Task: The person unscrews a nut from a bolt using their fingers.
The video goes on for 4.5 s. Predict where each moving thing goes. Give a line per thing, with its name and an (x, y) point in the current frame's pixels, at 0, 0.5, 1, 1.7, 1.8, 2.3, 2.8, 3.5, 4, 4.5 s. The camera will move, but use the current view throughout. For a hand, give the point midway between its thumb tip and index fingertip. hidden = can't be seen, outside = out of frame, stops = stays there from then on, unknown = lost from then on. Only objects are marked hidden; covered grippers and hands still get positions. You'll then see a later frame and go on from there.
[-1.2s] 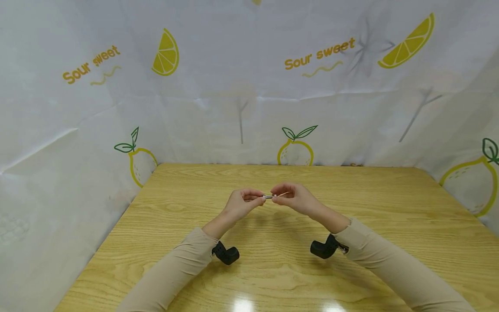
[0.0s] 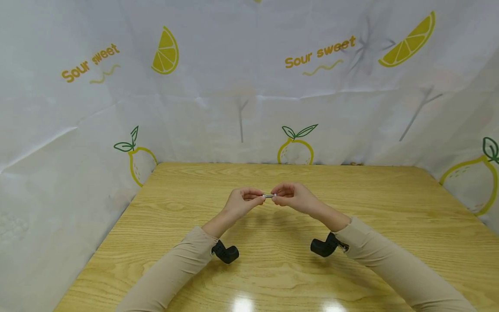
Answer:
silver metal bolt: (267, 196) (268, 196) (268, 196) (268, 197) (268, 197) (268, 197) (269, 197) (263, 198) (258, 200) (253, 201)
small silver nut: (274, 196) (276, 196) (275, 195) (276, 196) (276, 196) (277, 196) (278, 197) (284, 199) (294, 202) (300, 203)
left hand: (270, 197) (270, 198) (271, 198) (270, 198) (271, 198) (270, 198) (270, 198) (265, 199) (259, 201) (255, 203)
right hand: (278, 197) (279, 198) (279, 197) (279, 200) (279, 201) (280, 199) (281, 199) (289, 202) (298, 203) (304, 205)

